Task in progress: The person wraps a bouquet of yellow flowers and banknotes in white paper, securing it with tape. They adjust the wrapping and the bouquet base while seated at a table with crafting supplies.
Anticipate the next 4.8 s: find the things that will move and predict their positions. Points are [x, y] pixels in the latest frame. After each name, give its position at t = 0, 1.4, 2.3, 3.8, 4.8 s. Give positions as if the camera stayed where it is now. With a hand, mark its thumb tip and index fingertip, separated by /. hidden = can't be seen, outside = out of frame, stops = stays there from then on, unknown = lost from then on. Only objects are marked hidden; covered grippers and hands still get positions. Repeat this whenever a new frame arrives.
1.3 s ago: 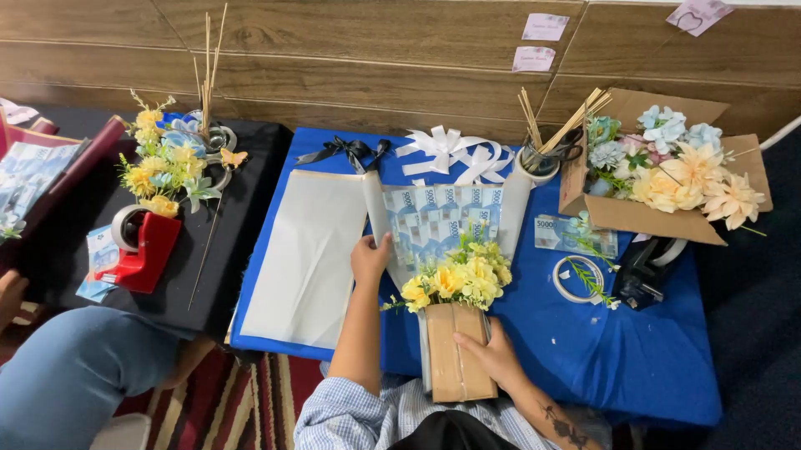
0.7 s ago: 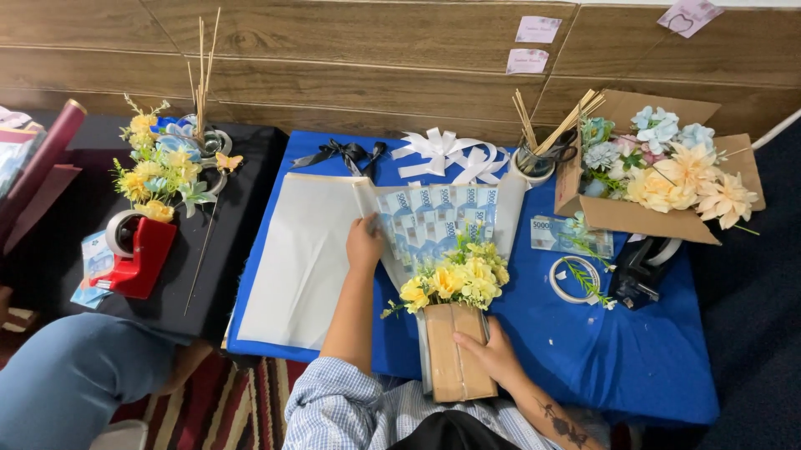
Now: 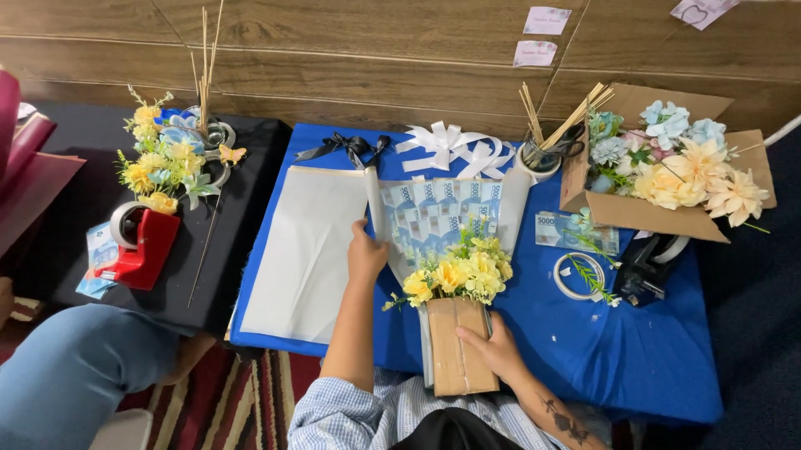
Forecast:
bouquet of yellow flowers and banknotes in white paper: [453, 267] [464, 248] [463, 252] [455, 260] [454, 263]
left hand: [382, 244]/[365, 223] [447, 326]/[431, 291] [454, 318]/[428, 291] [443, 308]/[431, 302] [440, 306]/[436, 303]
right hand: [459, 329]/[474, 317] [464, 331]/[486, 293] [473, 312]/[477, 297] [467, 335]/[495, 299] [478, 372]/[454, 336]

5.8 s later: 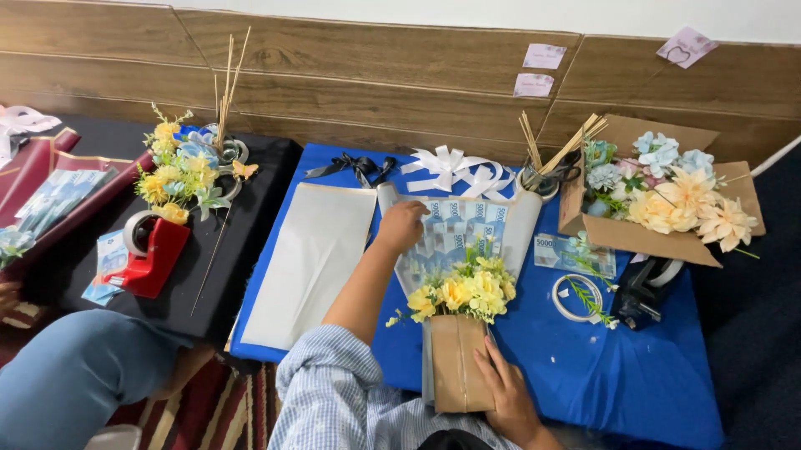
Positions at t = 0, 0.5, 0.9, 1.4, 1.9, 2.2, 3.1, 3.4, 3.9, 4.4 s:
left hand: [413, 220]/[428, 212] [440, 216]/[449, 204] [441, 212]/[449, 198] [449, 215]/[447, 195] [444, 216]/[446, 196] [443, 215]/[445, 196] [446, 224]/[450, 206] [454, 223]/[453, 206] [450, 217]/[452, 208] [446, 217]/[448, 203]
right hand: [485, 394]/[475, 352] [477, 382]/[471, 354] [479, 371]/[472, 355] [480, 385]/[474, 359] [480, 385]/[472, 358] [475, 389]/[474, 362] [460, 415]/[473, 363] [461, 407]/[471, 359] [460, 417]/[470, 362] [458, 416]/[472, 357]

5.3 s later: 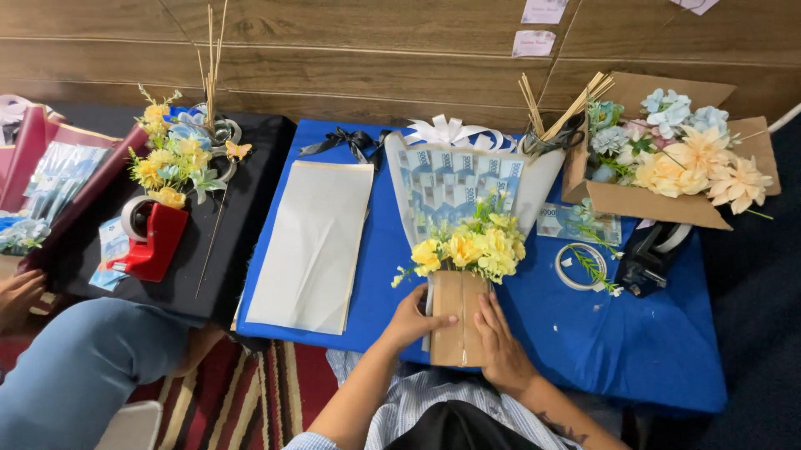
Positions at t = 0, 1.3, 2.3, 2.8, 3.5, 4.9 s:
bouquet of yellow flowers and banknotes in white paper: [461, 241] [457, 245] [453, 247] [455, 247] [453, 253] [455, 259]
left hand: [456, 316]/[437, 285] [450, 326]/[421, 286] [350, 307]/[325, 284] [389, 302]/[385, 300] [444, 328]/[430, 301] [440, 317]/[418, 296]
right hand: [480, 341]/[475, 313] [471, 358]/[482, 313] [476, 355]/[476, 315] [495, 348]/[481, 312] [475, 382]/[497, 308] [465, 317]/[488, 297]

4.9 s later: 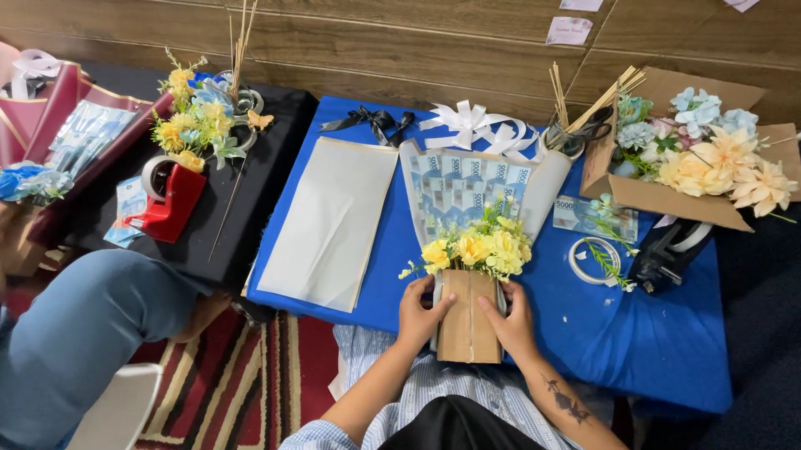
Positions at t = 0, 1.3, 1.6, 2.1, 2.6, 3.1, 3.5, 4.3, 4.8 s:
left hand: [455, 297]/[432, 277] [437, 284]/[434, 280] [436, 283]/[434, 282] [432, 285]/[429, 289] [432, 285]/[429, 287] [432, 284]/[429, 287] [440, 278]/[441, 284] [445, 298]/[429, 282] [445, 295]/[432, 284]
right hand: [478, 300]/[502, 283] [482, 302]/[504, 286] [448, 311]/[448, 293] [431, 315]/[435, 292] [432, 316]/[436, 295] [431, 314]/[436, 294] [439, 297]/[449, 278] [460, 278]/[462, 283] [502, 282]/[510, 282]

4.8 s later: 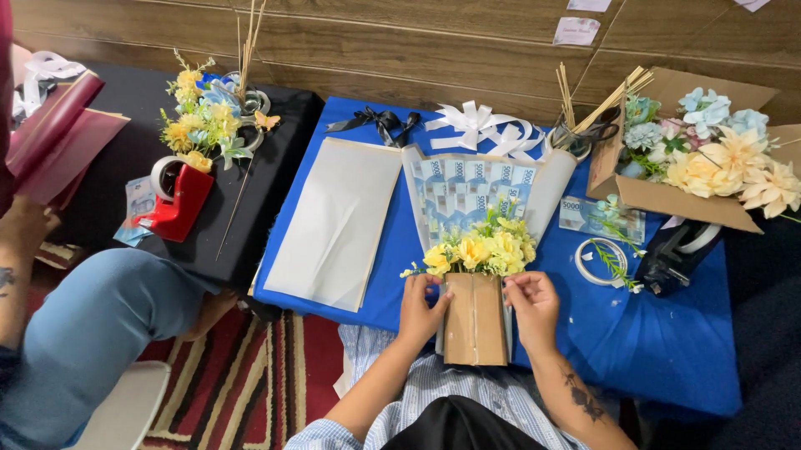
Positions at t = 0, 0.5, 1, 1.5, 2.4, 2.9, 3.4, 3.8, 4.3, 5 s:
left hand: [451, 295]/[438, 284] [506, 336]/[491, 290] [504, 338]/[486, 285] [503, 338]/[487, 279] [502, 338]/[486, 279] [504, 338]/[494, 282] [502, 336]/[504, 290] [508, 332]/[514, 304] [509, 332]/[503, 306] [508, 309]/[504, 293]
right hand: [508, 282]/[516, 282] [548, 288]/[550, 286] [499, 284]/[502, 287] [503, 286]/[497, 279] [491, 290]/[501, 291] [528, 280]/[525, 280] [534, 280]/[532, 281] [528, 278]/[527, 281] [562, 269]/[559, 273] [501, 302]/[502, 302]

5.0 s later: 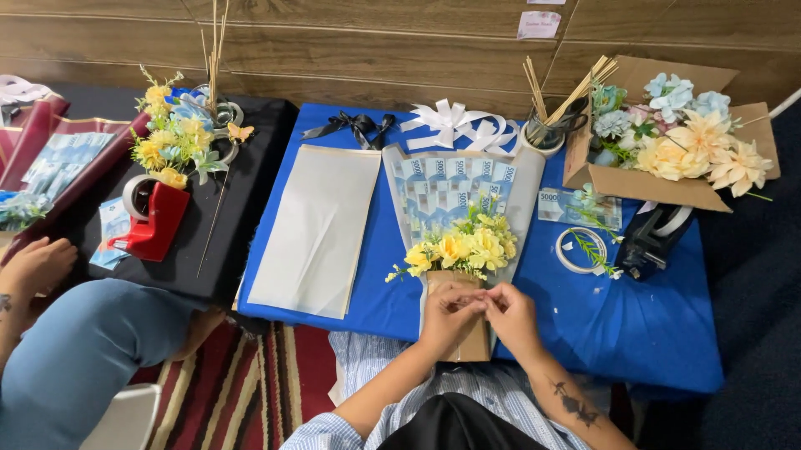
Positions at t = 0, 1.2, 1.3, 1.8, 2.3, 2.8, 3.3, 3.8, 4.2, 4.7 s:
left hand: [489, 305]/[484, 289] [437, 303]/[432, 324] [408, 281]/[404, 304] [406, 291]/[413, 287] [422, 285]/[420, 281] [419, 288]/[421, 282] [425, 289]/[423, 286] [421, 286]/[418, 284] [421, 288]/[417, 287] [430, 286]/[415, 273]
right hand: [483, 298]/[484, 298] [493, 305]/[492, 298] [474, 303]/[473, 299] [442, 314]/[443, 284] [428, 313]/[433, 277] [431, 312]/[441, 271] [430, 313]/[436, 275] [430, 310]/[431, 284] [431, 310]/[433, 284] [430, 311]/[440, 276]

